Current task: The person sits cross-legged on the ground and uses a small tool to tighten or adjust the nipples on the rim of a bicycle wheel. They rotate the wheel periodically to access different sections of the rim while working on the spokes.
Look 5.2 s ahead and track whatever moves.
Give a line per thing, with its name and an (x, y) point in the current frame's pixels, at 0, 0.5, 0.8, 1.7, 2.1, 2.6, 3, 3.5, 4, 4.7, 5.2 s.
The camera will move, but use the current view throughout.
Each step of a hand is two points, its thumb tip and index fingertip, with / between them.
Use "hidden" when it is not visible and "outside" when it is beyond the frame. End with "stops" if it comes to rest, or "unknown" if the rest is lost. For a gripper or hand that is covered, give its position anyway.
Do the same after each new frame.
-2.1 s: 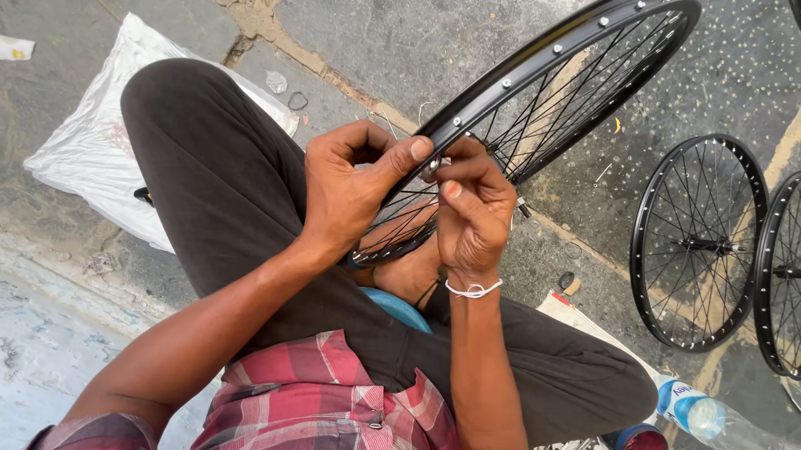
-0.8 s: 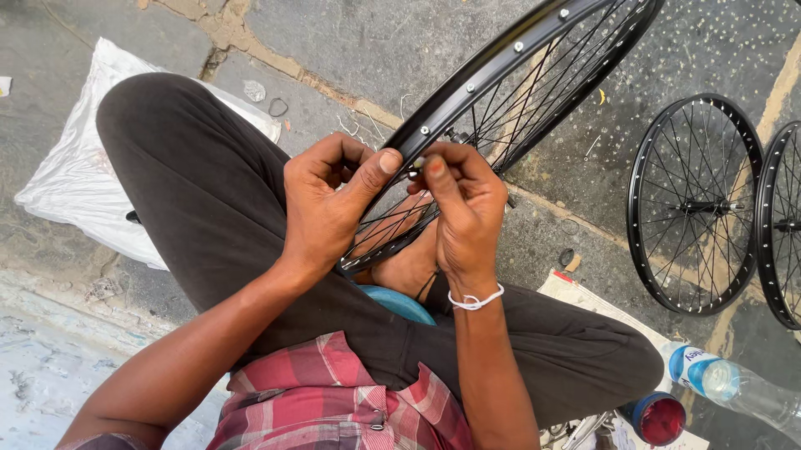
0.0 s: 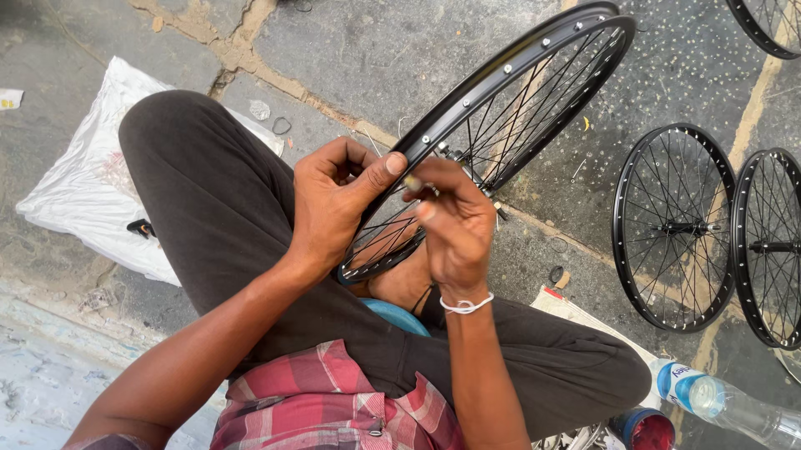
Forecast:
black spoked bicycle wheel: (482, 148) (475, 142) (479, 159) (470, 148) (468, 158) (457, 151) (475, 137) (473, 139) (474, 142) stops
small round metal spoke wrench: (414, 184) (404, 179) (427, 201) (415, 190) (420, 199) (415, 189) (430, 185) (415, 186) (417, 208) (409, 192) (395, 195)
left hand: (396, 158)/(382, 171) (399, 118)/(390, 141) (417, 180)/(391, 196) (393, 175)/(376, 186) (396, 188)/(402, 169) (391, 163)/(402, 154) (398, 164)/(382, 192) (383, 182)/(373, 198) (385, 189)/(391, 187) (383, 188)/(392, 186) (386, 170)/(381, 173)
right hand: (407, 204)/(410, 174) (405, 189)/(413, 176) (426, 208)/(432, 183) (398, 190)/(426, 168) (406, 190)/(422, 169) (407, 198)/(414, 183) (432, 191)/(441, 171) (423, 188)/(413, 184) (396, 205)/(405, 188) (392, 191)/(417, 177) (385, 206)/(391, 182)

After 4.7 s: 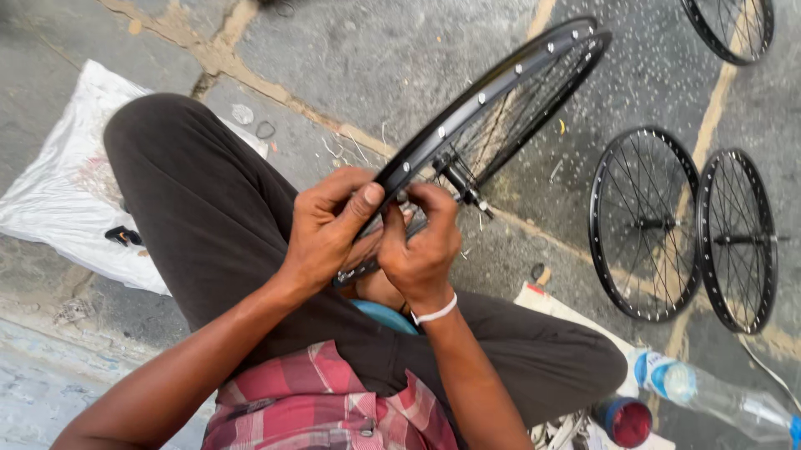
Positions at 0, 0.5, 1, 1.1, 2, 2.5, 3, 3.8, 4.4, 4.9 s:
black spoked bicycle wheel: (468, 153) (471, 157) (487, 161) (485, 164) (465, 161) (452, 175) (444, 183) (463, 165) (466, 163) (461, 171)
small round metal spoke wrench: (404, 201) (390, 204) (434, 185) (419, 167) (397, 179) (403, 196) (438, 191) (389, 204) (397, 193) (403, 188)
left hand: (380, 197)/(387, 195) (383, 180)/(377, 183) (396, 159)/(370, 191) (395, 157)/(368, 190) (388, 158)/(376, 163) (395, 174)/(399, 172) (400, 148)/(381, 189) (378, 181)/(376, 185) (374, 178)/(374, 185) (394, 162)/(358, 191)
right hand: (388, 200)/(413, 186) (381, 215)/(387, 191) (430, 201)/(443, 185) (412, 191)/(426, 164) (383, 187)/(394, 143) (387, 191)/(420, 179) (424, 199)/(452, 182) (382, 208)/(395, 186) (394, 210)/(397, 180) (399, 196)/(409, 173)

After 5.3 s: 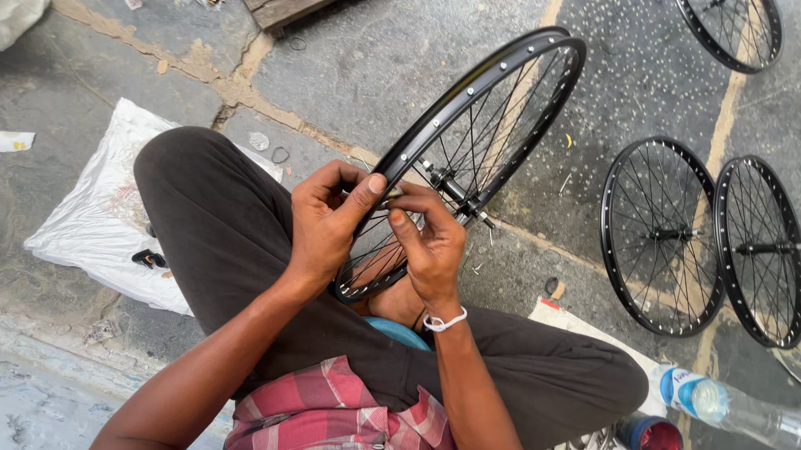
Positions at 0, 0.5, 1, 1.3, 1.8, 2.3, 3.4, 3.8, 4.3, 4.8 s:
black spoked bicycle wheel: (458, 166) (463, 164) (466, 168) (470, 166) (472, 168) (466, 171) (474, 169) (457, 166) (461, 163) (467, 165)
small round metal spoke wrench: (392, 198) (393, 199) (389, 198) (395, 192) (387, 196) (391, 193) (402, 200) (430, 192) (382, 214) (393, 216)
left hand: (378, 185)/(375, 192) (375, 183)/(382, 202) (371, 178)/(362, 181) (370, 177)/(362, 177) (371, 180)/(369, 185) (377, 186)/(381, 180) (380, 183)/(381, 179) (389, 165)/(372, 202) (369, 197)/(369, 204) (374, 196)/(381, 193)
right hand: (397, 216)/(396, 206) (382, 207)/(399, 195) (387, 214)/(392, 192) (392, 205)/(401, 180) (389, 202)/(399, 180) (376, 221)/(395, 182) (390, 197)/(405, 191) (423, 206)/(440, 191) (383, 223)/(386, 206) (387, 214)/(401, 199)

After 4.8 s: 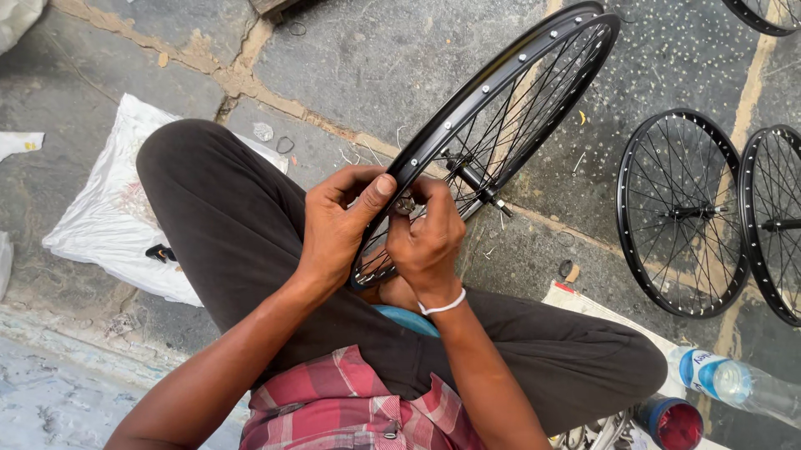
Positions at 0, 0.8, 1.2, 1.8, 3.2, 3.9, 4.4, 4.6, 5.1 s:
black spoked bicycle wheel: (479, 150) (473, 156) (473, 151) (483, 151) (465, 168) (476, 153) (479, 152) (475, 157) (455, 156)
small round metal spoke wrench: (404, 205) (402, 202) (428, 182) (408, 174) (442, 183) (399, 197) (408, 190) (400, 204) (426, 190)
left hand: (383, 185)/(391, 181) (388, 195)/(401, 198) (391, 152)/(385, 191) (396, 162)/(397, 162) (406, 146)/(386, 187) (378, 169)/(372, 185) (389, 186)/(401, 182) (395, 178)/(402, 182) (389, 141)/(372, 182)
right hand: (398, 203)/(412, 187) (387, 211)/(414, 196) (422, 194)/(430, 182) (397, 186)/(412, 154) (430, 194)/(455, 169) (406, 213)/(408, 201) (400, 201)/(423, 195) (395, 202)/(411, 198) (416, 201)/(440, 185)

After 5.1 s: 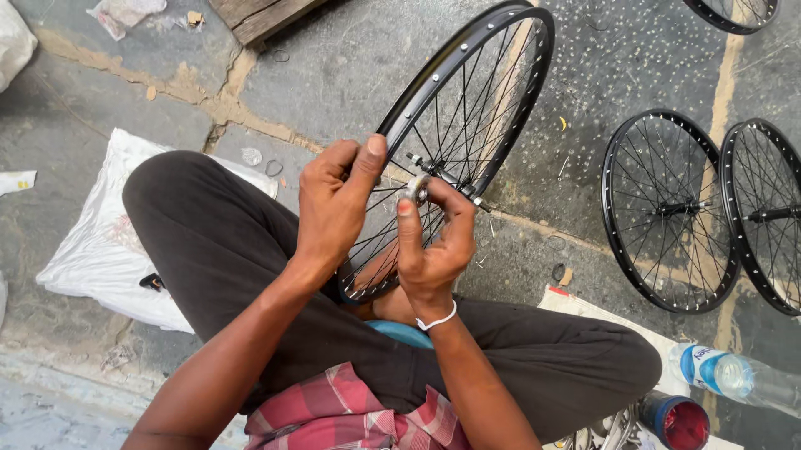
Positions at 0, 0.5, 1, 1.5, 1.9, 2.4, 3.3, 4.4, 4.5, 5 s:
black spoked bicycle wheel: (444, 154) (463, 147) (467, 149) (464, 147) (469, 152) (461, 139) (454, 154) (469, 142) (465, 152) (474, 146)
small round metal spoke wrench: (417, 189) (388, 196) (398, 192) (397, 192) (410, 189) (419, 184) (384, 201) (404, 183) (398, 192) (407, 153)
left hand: (377, 141)/(362, 183) (372, 176)/(374, 167) (378, 184)/(383, 166) (385, 191)/(401, 181) (383, 177)/(380, 172) (373, 161)/(361, 193) (364, 177)/(377, 171) (383, 181)/(393, 183) (377, 172)/(379, 185) (384, 131)/(371, 161)
right hand: (407, 200)/(431, 183) (398, 194)/(394, 181) (392, 194)/(413, 180) (383, 193)/(404, 184) (391, 184)/(411, 177) (414, 192)/(426, 172) (390, 211)/(398, 187) (387, 190)/(412, 181) (387, 189)/(405, 181) (397, 167)/(404, 132)

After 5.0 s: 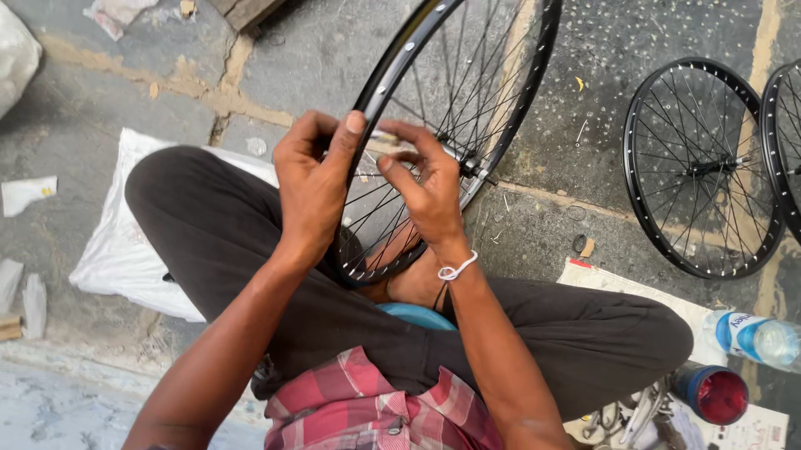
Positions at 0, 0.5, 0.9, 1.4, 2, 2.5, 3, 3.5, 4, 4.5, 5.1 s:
black spoked bicycle wheel: (448, 125) (454, 134) (443, 135) (441, 139) (457, 122) (453, 136) (451, 138) (463, 138) (458, 130) (465, 131) (464, 126)
small round metal spoke wrench: (384, 140) (378, 148) (375, 146) (389, 149) (388, 157) (376, 179) (386, 177) (400, 183) (399, 166) (400, 180) (388, 177)
left hand: (354, 119)/(347, 151) (358, 121)/(359, 122) (355, 124)/(354, 135) (362, 137)/(370, 137) (354, 132)/(333, 179) (359, 146)/(363, 162) (365, 160)/(369, 162) (377, 152)/(379, 147) (372, 153)/(388, 158) (373, 170)/(360, 204) (368, 174)/(381, 173)
right hand: (376, 155)/(380, 119) (362, 155)/(368, 110) (371, 157)/(374, 131) (377, 146)/(396, 131) (387, 174)/(389, 141) (362, 198)/(364, 155) (383, 177)/(394, 159) (394, 188)/(399, 167) (386, 177)/(405, 165) (395, 193)/(408, 167) (375, 186)/(390, 180)

